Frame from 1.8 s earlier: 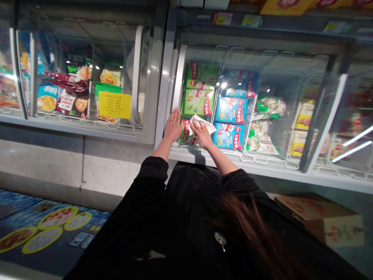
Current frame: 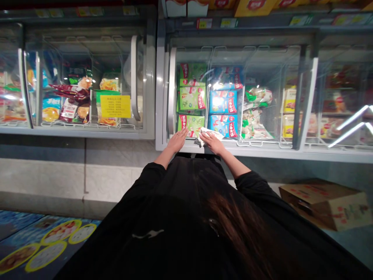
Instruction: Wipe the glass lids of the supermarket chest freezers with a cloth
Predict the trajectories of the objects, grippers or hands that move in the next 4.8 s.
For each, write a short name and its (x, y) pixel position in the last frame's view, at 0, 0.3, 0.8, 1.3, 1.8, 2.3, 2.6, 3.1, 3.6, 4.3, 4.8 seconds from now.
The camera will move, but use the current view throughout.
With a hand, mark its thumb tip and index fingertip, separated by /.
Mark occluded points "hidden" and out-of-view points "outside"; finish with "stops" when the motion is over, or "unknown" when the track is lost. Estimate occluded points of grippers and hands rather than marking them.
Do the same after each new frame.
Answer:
white cloth: (209, 136) (204, 139) (209, 124) (215, 114) (219, 107) (223, 99) (220, 83) (223, 71) (222, 68) (223, 70) (230, 98)
left hand: (185, 140)/(190, 131) (190, 140)/(194, 131) (192, 135)/(195, 126) (197, 127)/(201, 118) (200, 118)/(205, 107) (203, 101)/(206, 89) (203, 95)/(206, 85) unknown
right hand: (211, 145)/(201, 136) (205, 147)/(196, 140) (206, 133)/(199, 123) (213, 122)/(206, 113) (218, 114)/(209, 106) (220, 107)/(214, 98) (215, 88)/(214, 79) (217, 78)/(216, 68) (218, 75)/(215, 67) (217, 76)/(217, 67) (224, 104)/(222, 95)

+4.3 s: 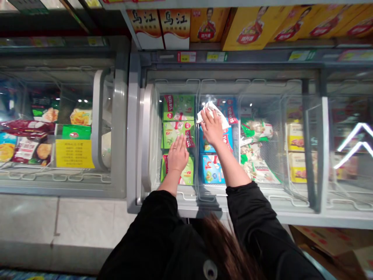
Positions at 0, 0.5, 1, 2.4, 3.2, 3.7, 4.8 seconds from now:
white cloth: (212, 117) (223, 155) (220, 175) (216, 215) (243, 204) (250, 203) (239, 175)
left hand: (186, 150)/(188, 137) (187, 153)/(189, 141) (189, 155)/(189, 144) (199, 197)/(199, 186) (204, 200)/(203, 187) (207, 202)/(209, 189) (213, 169)/(216, 155)
right hand: (204, 124)/(203, 112) (215, 161)/(212, 149) (213, 182)/(209, 171) (210, 226)/(204, 215) (233, 211)/(233, 198) (240, 210)/(236, 198) (230, 178)/(225, 166)

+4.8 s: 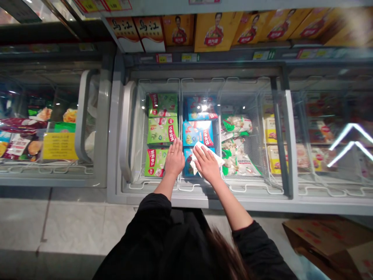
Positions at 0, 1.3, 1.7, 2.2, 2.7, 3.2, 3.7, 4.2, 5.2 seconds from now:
white cloth: (206, 158) (201, 130) (189, 107) (192, 95) (199, 96) (189, 97) (201, 93) (198, 104) (192, 103)
left hand: (184, 153)/(184, 140) (174, 119)/(173, 106) stops
right hand: (198, 161)/(194, 150) (195, 132)/(194, 122) (183, 110)/(180, 100) (184, 96)/(186, 85) (193, 97)/(194, 86) (181, 99)/(180, 89) (193, 95)/(193, 85) (191, 106)/(187, 97) (187, 106)/(184, 97)

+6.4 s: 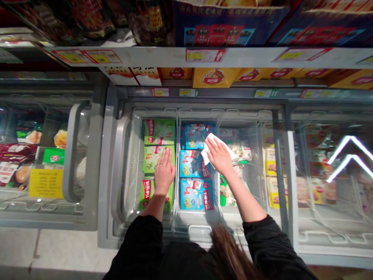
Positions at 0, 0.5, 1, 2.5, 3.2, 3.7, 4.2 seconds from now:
white cloth: (217, 150) (210, 164) (207, 169) (227, 218) (214, 229) (227, 238) (225, 249)
left hand: (172, 165)/(174, 151) (173, 165)/(174, 151) (174, 167)/(174, 155) (185, 195)/(182, 183) (190, 226)/(187, 213) stops
right hand: (210, 152)/(207, 140) (204, 168)/(198, 157) (201, 175)/(196, 164) (221, 217)/(222, 203) (206, 228)/(209, 215) (218, 235)/(218, 223) (217, 250)/(212, 237)

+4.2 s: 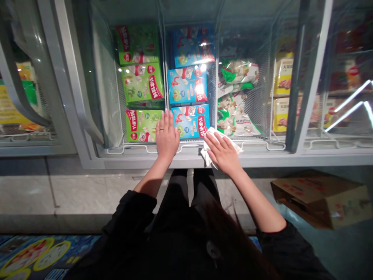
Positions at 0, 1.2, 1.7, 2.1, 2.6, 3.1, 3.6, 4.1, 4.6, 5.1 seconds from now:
white cloth: (219, 147) (250, 118) (257, 102) (247, 82) (239, 53) (238, 30) (244, 10) (265, 3) (273, 5) (261, 22)
left hand: (178, 128)/(174, 114) (191, 123)/(192, 105) (215, 77)/(223, 52) (216, 74)/(224, 48) (214, 73)/(222, 46) (213, 71)/(218, 48) stops
right hand: (211, 151)/(205, 139) (238, 122)/(238, 106) (243, 106)/(242, 90) (235, 90)/(231, 71) (227, 62)/(222, 41) (226, 40)/(220, 19) (230, 15)/outside (255, 2)/outside (258, 5)/outside (243, 27)/(239, 4)

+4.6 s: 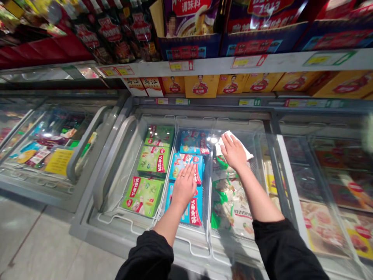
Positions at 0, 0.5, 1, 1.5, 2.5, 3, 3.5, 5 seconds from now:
white cloth: (233, 148) (225, 157) (213, 145) (211, 144) (237, 162) (251, 178) (250, 158) (249, 139)
left hand: (193, 179)/(198, 166) (192, 179)/(197, 166) (193, 178)/(198, 165) (193, 177)/(198, 164) (197, 182)/(200, 168) (222, 162)/(228, 150) (227, 153)/(231, 142) (228, 153)/(232, 140)
right hand: (223, 146)/(223, 136) (214, 156)/(210, 145) (206, 147)/(204, 137) (204, 148)/(202, 138) (229, 163)/(229, 151) (243, 178)/(240, 165) (242, 159)/(237, 147) (241, 138)/(242, 128)

